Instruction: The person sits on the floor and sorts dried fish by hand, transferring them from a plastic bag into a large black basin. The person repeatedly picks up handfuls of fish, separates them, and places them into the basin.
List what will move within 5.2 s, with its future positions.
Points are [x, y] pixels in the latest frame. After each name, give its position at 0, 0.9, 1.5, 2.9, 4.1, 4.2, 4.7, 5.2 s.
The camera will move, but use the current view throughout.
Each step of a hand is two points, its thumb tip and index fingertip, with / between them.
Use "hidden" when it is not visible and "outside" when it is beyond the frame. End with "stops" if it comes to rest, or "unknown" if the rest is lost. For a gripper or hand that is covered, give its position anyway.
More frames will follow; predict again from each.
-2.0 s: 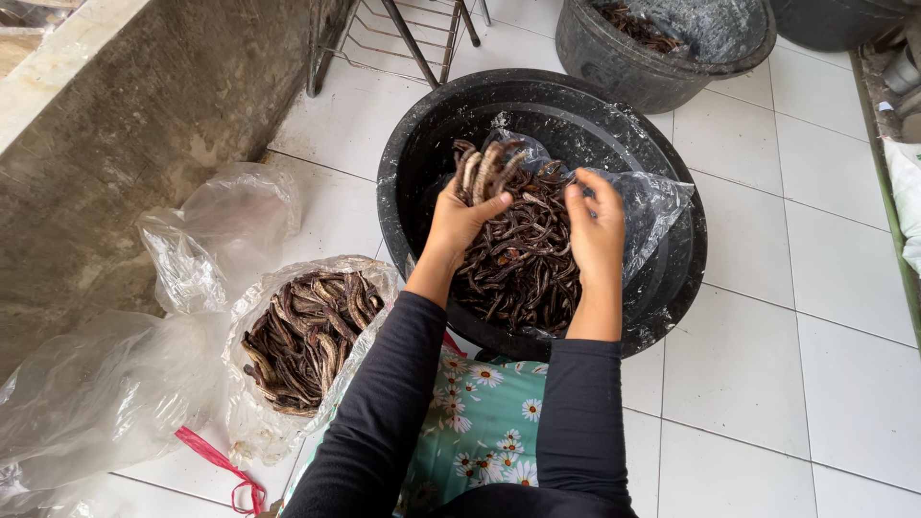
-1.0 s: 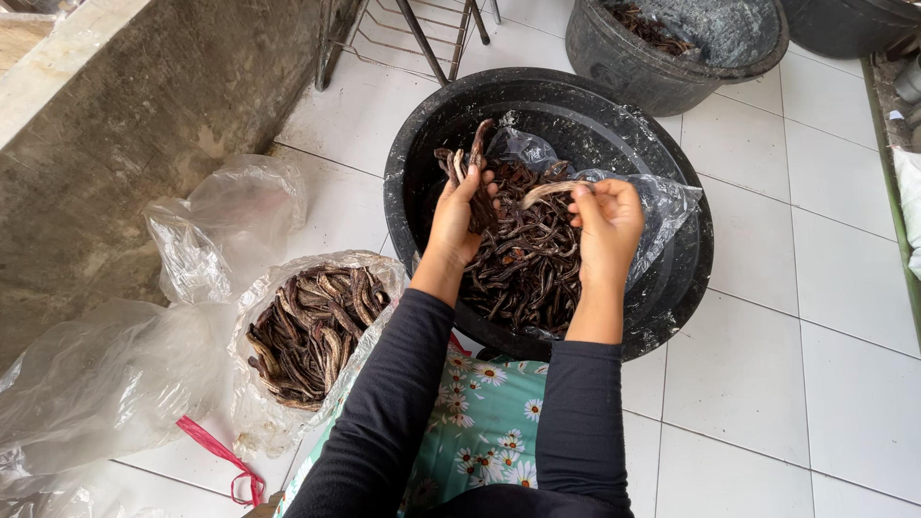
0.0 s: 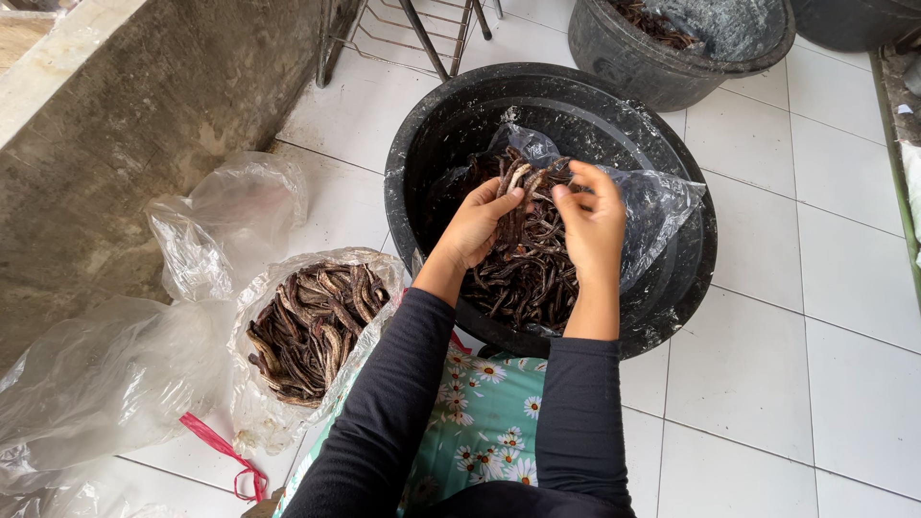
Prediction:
handful of dried fish: [518, 178] [466, 175] [495, 174] [498, 181] hidden hidden hidden hidden
left hand: [519, 189]/[528, 182] [462, 163]/[474, 161] [497, 179]/[499, 176] [498, 181]/[509, 172] outside/[537, 494] [504, 515]/[534, 490] outside/[526, 493] unknown
right hand: [557, 191]/[570, 168] [584, 182]/[604, 160] [550, 189]/[555, 182] [505, 220]/[518, 195] [554, 185]/[570, 171] [553, 185]/[567, 171] [536, 188]/[547, 176] [525, 201]/[535, 187]

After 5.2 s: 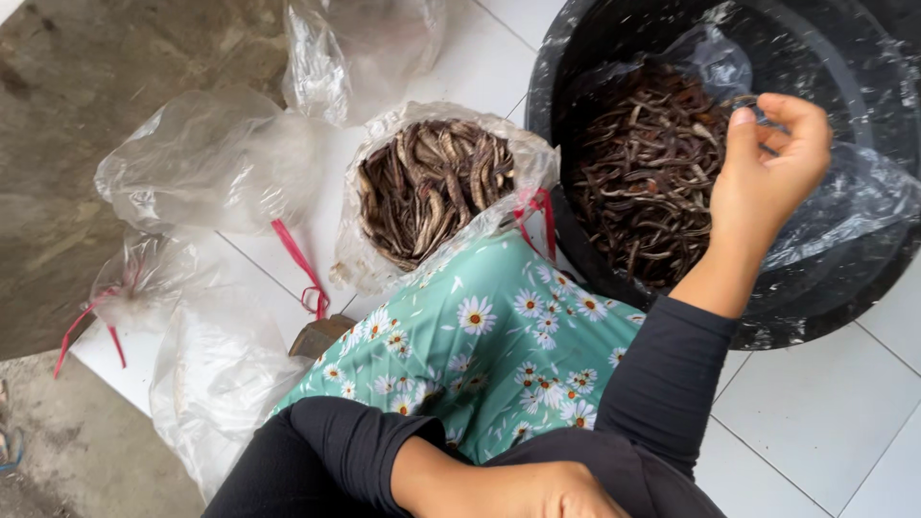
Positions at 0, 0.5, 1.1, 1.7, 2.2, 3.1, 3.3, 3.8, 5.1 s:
handful of dried fish: hidden hidden [476, 145] [475, 149] [471, 111] [707, 116] [701, 137] [689, 112] [700, 97]
right hand: [737, 120]/[762, 106] [727, 122]/[743, 112] [742, 105]/[756, 100] [724, 123]/[739, 120] [742, 104]/[753, 99] [840, 138]/[909, 117] [757, 136]/[792, 102] [739, 132]/[765, 110] [619, 387]/[625, 333]

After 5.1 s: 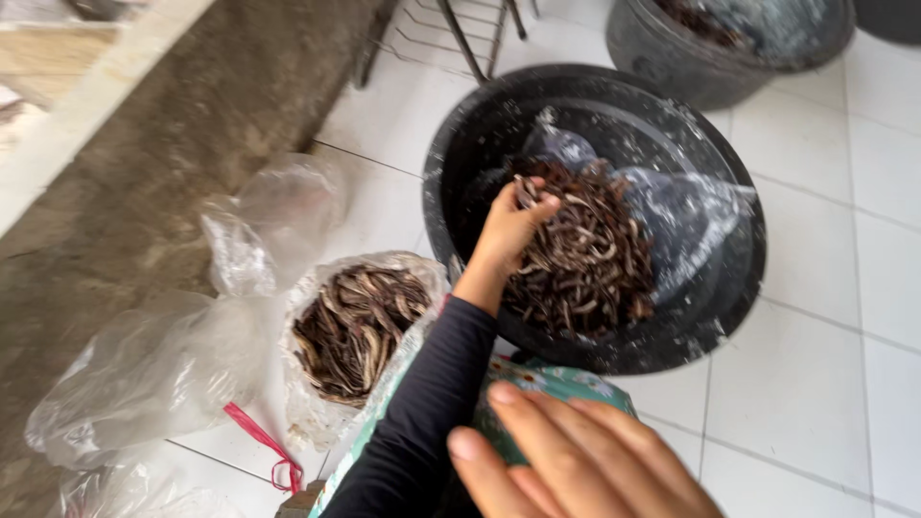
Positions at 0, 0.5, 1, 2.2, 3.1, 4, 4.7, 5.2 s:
handful of dried fish: [535, 199] [531, 201] [549, 205] [544, 207] [541, 207] [531, 196] [546, 198] [566, 202]
left hand: [553, 201]/[541, 181] [543, 186]/[541, 185] [556, 214]/[558, 190] [536, 201]/[540, 188] [535, 200]/[547, 191] [534, 198]/[541, 197] [549, 215]/[542, 205] [551, 211]/[553, 190]
right hand: [485, 465]/[461, 424] [467, 412]/[456, 359] [560, 230]/[571, 206] [562, 242]/[578, 213] [630, 201]/[638, 189] [606, 213]/[611, 206] [606, 205]/[632, 179] [564, 223]/[582, 193]

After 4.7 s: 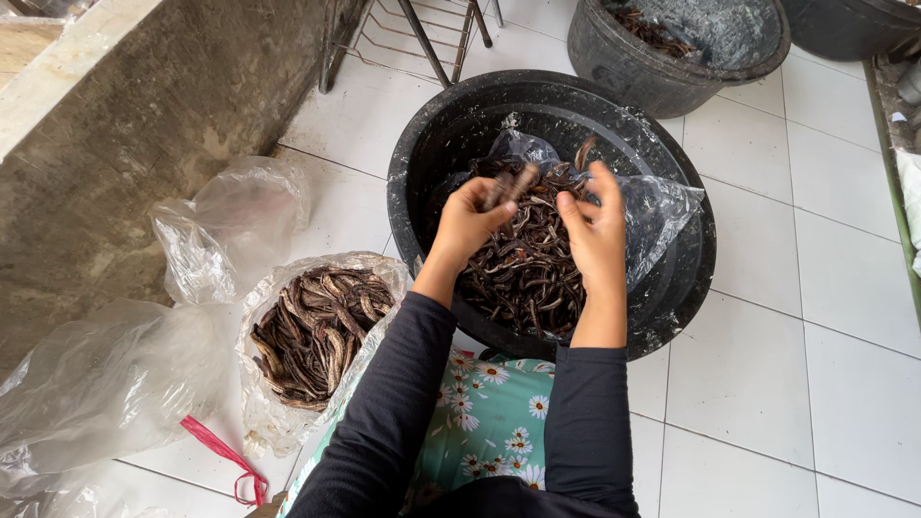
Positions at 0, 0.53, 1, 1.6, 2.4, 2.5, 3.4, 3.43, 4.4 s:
handful of dried fish: [511, 189] [529, 192] [514, 189] hidden hidden hidden hidden hidden hidden
handful of dried fish: hidden hidden hidden hidden hidden [351, 296] [309, 301] [303, 298] [507, 195]
left hand: [514, 205]/[507, 196] [516, 202]/[517, 181] [501, 197]/[499, 178] [480, 236]/[479, 216] [340, 348]/[371, 268] [342, 348]/[365, 270] [317, 327]/[321, 296] [313, 321]/[314, 290] [515, 202]/[518, 190]
right hand: [567, 193]/[590, 167] [528, 212]/[544, 183] [559, 213]/[557, 200] [528, 214]/[539, 195] [512, 223]/[520, 205] [513, 223]/[521, 205] [515, 225]/[523, 206] [515, 225]/[523, 207] [616, 189]/[614, 184]

